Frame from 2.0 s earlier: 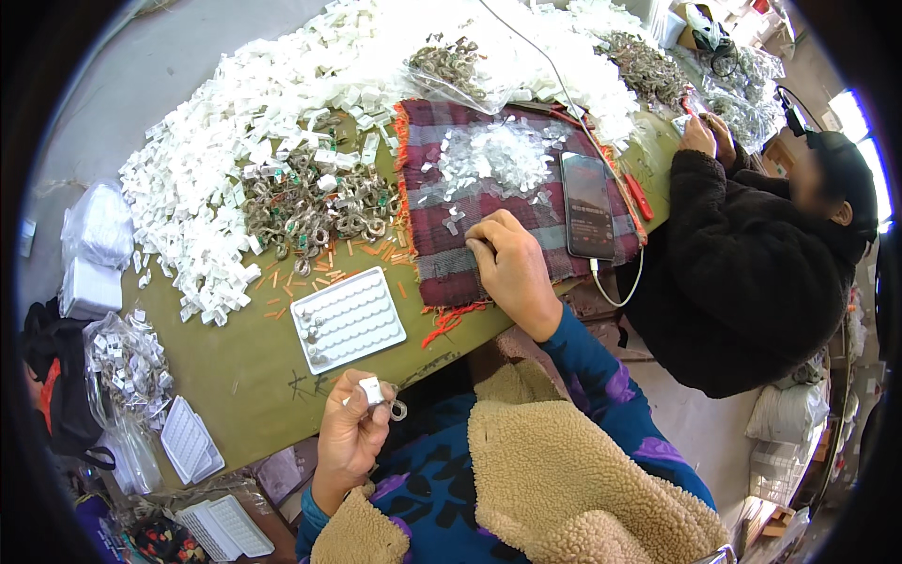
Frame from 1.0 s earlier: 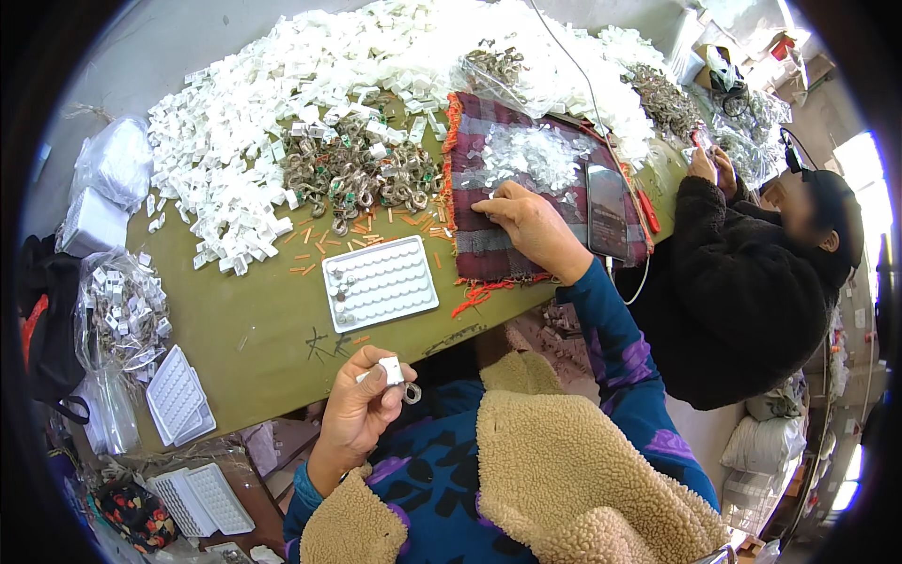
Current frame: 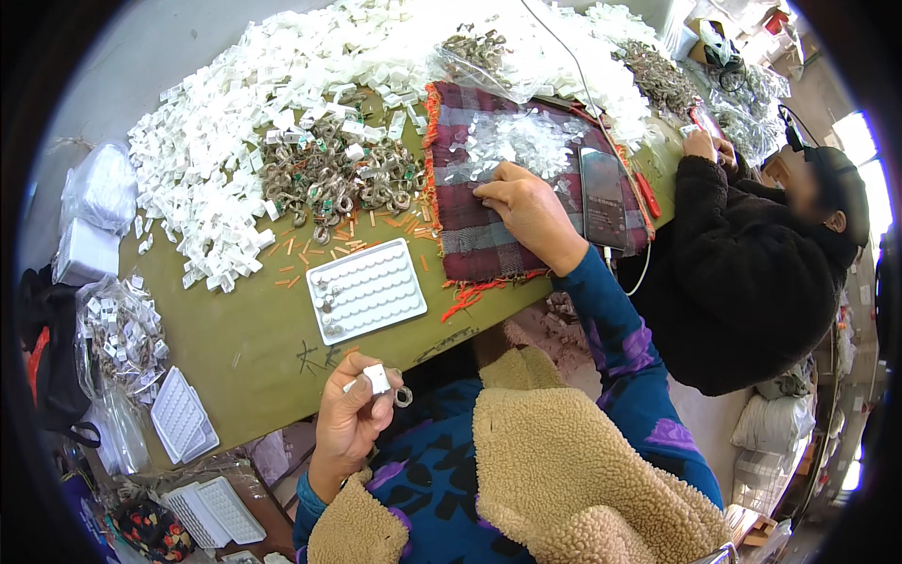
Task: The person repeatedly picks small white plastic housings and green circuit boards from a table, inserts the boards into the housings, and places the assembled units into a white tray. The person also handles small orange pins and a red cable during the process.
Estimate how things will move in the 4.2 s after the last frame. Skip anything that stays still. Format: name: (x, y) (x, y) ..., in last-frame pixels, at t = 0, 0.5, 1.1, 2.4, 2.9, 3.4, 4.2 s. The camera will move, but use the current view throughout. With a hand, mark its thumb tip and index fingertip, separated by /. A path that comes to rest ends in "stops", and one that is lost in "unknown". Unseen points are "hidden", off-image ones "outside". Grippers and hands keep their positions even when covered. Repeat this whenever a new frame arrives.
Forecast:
white plastic housing with coiled wire: (382, 382) (374, 379) (357, 379) hidden hidden hidden hidden
coiled wire with green circuit board: hidden hidden hidden (309, 374) (317, 373) (287, 328) (331, 386)
left hand: (358, 377)/(372, 367) (354, 379)/(367, 360) (338, 379)/(352, 359) (285, 368)/(298, 371) (288, 352)/(301, 355) (264, 301)/(280, 298) (307, 366)/(325, 366)
right hand: (490, 201)/(484, 197) (422, 309)/(423, 300) (367, 370)/(365, 361) (336, 237)/(332, 237) (314, 133)/(316, 127) (289, 101)/(292, 99) (350, 356)/(330, 344)

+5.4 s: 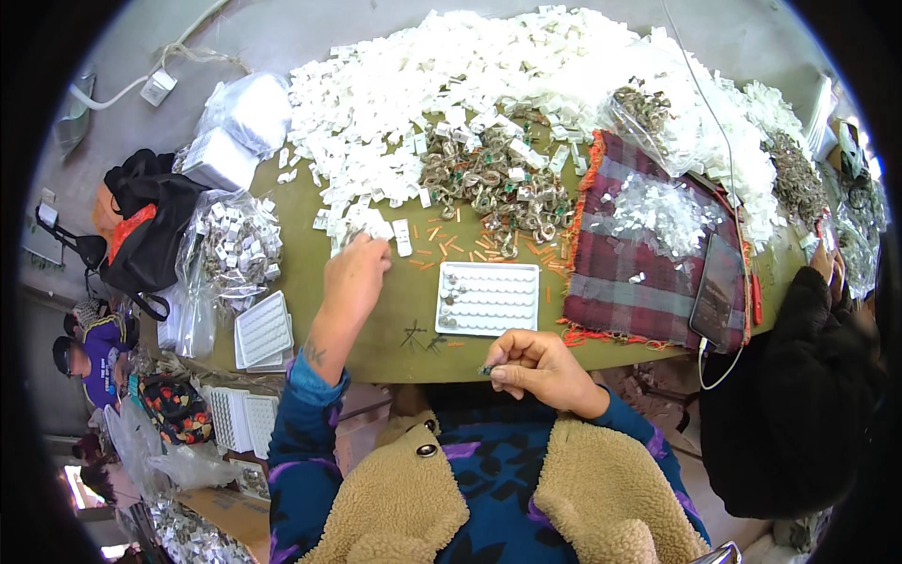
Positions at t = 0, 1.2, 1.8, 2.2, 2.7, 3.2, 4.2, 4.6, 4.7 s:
white hinged plastic housing: hidden (435, 347) (425, 346) (422, 345) (425, 344) (417, 357) (422, 356) (442, 361) (448, 360)
small white plastic housing: hidden (422, 360) (401, 366) (400, 365) (399, 365) (395, 377) (400, 373) (417, 385) (424, 389)
coiled wire with green circuit board: (489, 371) (494, 355) (448, 361) (438, 360) (440, 358) (435, 364) (463, 374) (467, 383) (471, 383)
left hand: (382, 260)/(379, 258) (462, 353)/(459, 344) (424, 357)/(436, 343) (423, 358)/(431, 350) (426, 354)/(431, 345) (431, 364)/(427, 353) (410, 361)/(434, 350) (446, 378)/(451, 371) (449, 380)/(454, 373)
right hand: (492, 372)/(489, 365) (493, 335)/(493, 331) (453, 357)/(453, 352) (446, 366)/(444, 358) (448, 375)/(439, 356) (452, 376)/(447, 362) (459, 380)/(462, 378) (461, 381)/(461, 372) (463, 378)/(462, 368)

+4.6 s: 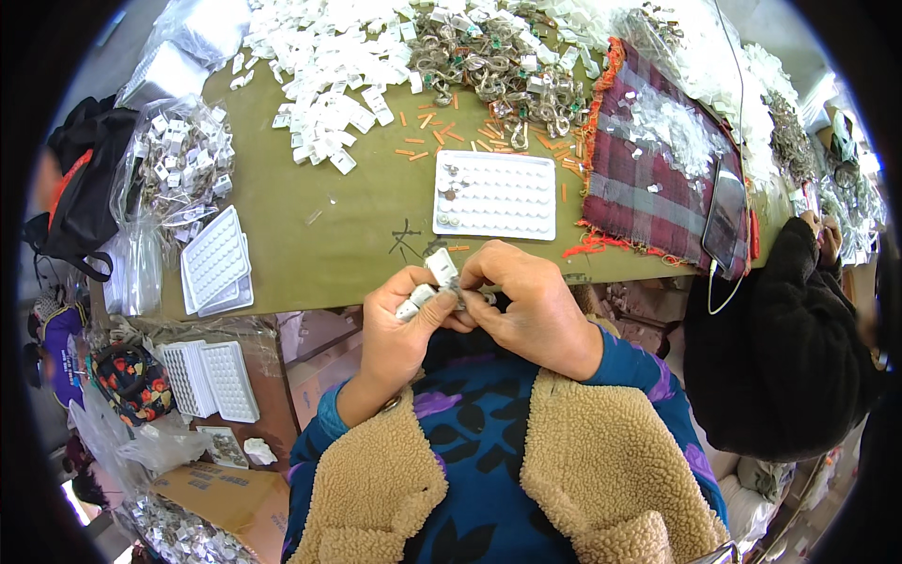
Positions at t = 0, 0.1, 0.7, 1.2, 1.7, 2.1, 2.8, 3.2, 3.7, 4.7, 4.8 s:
white hinged plastic housing: (444, 271) (450, 270) (392, 235) (393, 226) (391, 227) (388, 224) (400, 225) (400, 231) (388, 219) (402, 226) (405, 233)
small white plastic housing: (413, 303) (421, 308) (367, 269) (367, 258) (366, 259) (364, 257) (372, 265) (373, 272) (368, 257) (376, 261) (376, 268)
coiled wire with green circuit board: (476, 298) (480, 297) (432, 256) (433, 249) (433, 249) (428, 248) (416, 261) (414, 264) (416, 263) (420, 259) (427, 268)
left hand: (450, 292)/(454, 284) (453, 294)/(457, 286) (390, 252)/(401, 237) (389, 242)/(399, 230) (389, 244)/(397, 230) (385, 240)/(397, 218) (389, 248)/(406, 234) (391, 256)/(406, 240) (390, 238)/(401, 233) (397, 247)/(407, 239) (397, 253)/(406, 244)
right hand: (468, 294)/(470, 283) (470, 291)/(470, 278) (481, 197)/(467, 180) (462, 184)/(464, 173) (470, 178)/(467, 164) (475, 181)/(462, 162) (418, 250)/(403, 236) (420, 247)/(398, 231) (415, 273)/(391, 231) (418, 244)/(418, 230) (421, 255)/(418, 242)

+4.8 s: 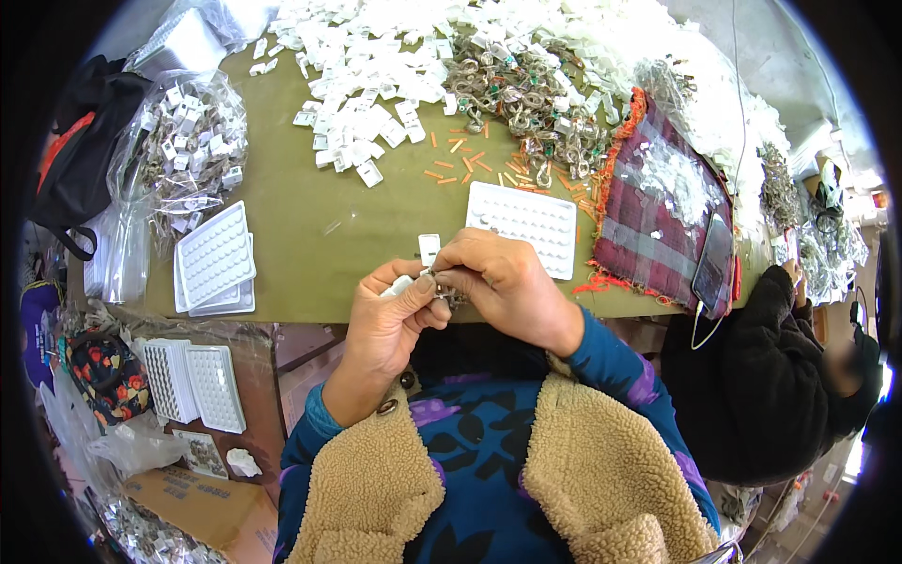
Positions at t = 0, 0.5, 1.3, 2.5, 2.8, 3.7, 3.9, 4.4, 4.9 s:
white hinged plastic housing: (430, 257) (421, 259) (456, 293) (502, 308) (488, 290) (488, 293) (502, 297) hidden hidden
small white plastic housing: (396, 288) (387, 285) hidden (478, 299) (453, 290) (447, 297) (460, 299) (131, 132) hidden
coiled wire with green circuit board: (450, 293) (460, 293) hidden (521, 322) (506, 282) hidden hidden hidden hidden
left hand: (419, 275)/(428, 267) (419, 274)/(426, 267) (433, 280)/(461, 281) (488, 288)/(498, 293) (467, 282)/(487, 267) (477, 290)/(486, 278) (493, 296)/(499, 284) (172, 117)/(162, 104) (375, 172)/(350, 182)
right hand: (445, 280)/(445, 268) (456, 280)/(445, 258) (467, 318)/(480, 301) (657, 231)/(658, 225) (564, 271)/(567, 256) (519, 292)/(516, 287) (517, 295)/(519, 291) (538, 273)/(537, 258) (518, 292)/(515, 284)

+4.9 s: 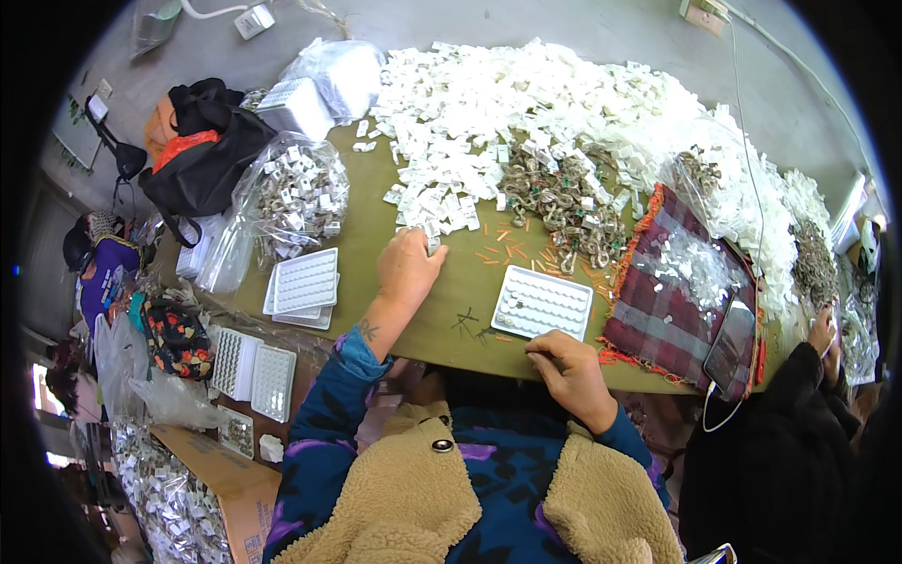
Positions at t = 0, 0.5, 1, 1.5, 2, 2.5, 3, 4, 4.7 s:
white hinged plastic housing: (431, 241) (502, 325) (471, 308) (470, 305) (465, 287) (459, 309) (459, 328) (462, 322) (464, 313)
coiled wire with green circuit board: hidden hidden hidden hidden (510, 243) (485, 318) (477, 348) (484, 366) (478, 336)
left hand: (441, 248)/(421, 253) (480, 333)/(479, 329) (472, 310)/(486, 304) (473, 310)/(481, 304) (454, 287)/(474, 283) (442, 307)/(468, 301) (446, 328)/(472, 333) (472, 338)/(469, 319) (462, 322)/(470, 319)
right hand: (534, 355)/(533, 348) (507, 333)/(506, 313) (505, 305)/(504, 293) (519, 226)/(524, 227) (517, 247)/(521, 243) (498, 343)/(499, 335) (487, 334)/(476, 315) (487, 346)/(486, 341) (477, 346)/(483, 324)

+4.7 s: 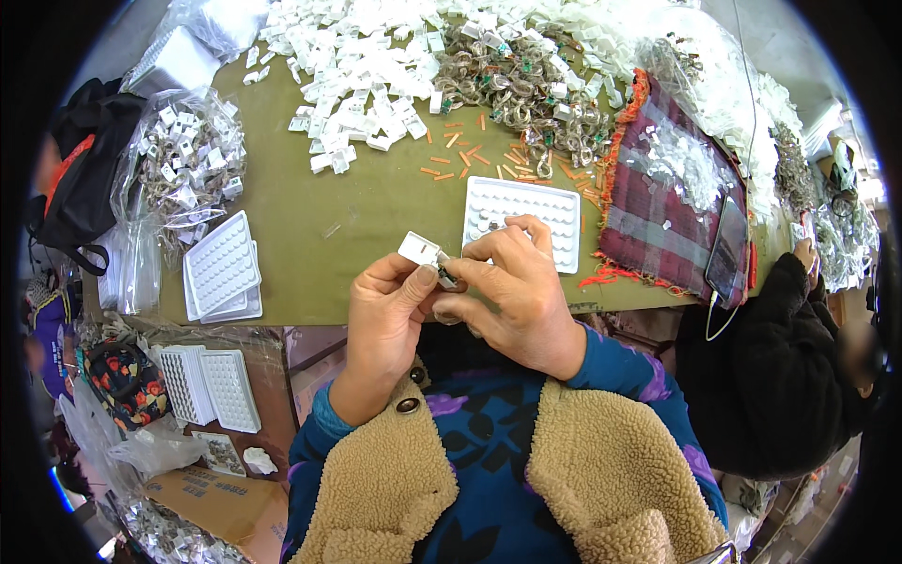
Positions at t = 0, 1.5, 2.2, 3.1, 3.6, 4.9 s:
white hinged plastic housing: (424, 255) (423, 297) (454, 265) (458, 272) (427, 253) (432, 245)
coiled wire with green circuit board: (450, 282) (468, 315) (466, 301) (476, 291) (454, 267) (448, 276)
left hand: (424, 267)/(433, 260) (445, 308)/(429, 281) (448, 285)/(457, 264) (452, 290)/(457, 270) (422, 271)/(432, 251) (429, 273)/(439, 252)
right hand: (452, 296)/(455, 267) (463, 304)/(467, 294) (482, 303)/(472, 291) (504, 288)/(497, 277) (497, 238)/(484, 221) (459, 283)/(442, 258)

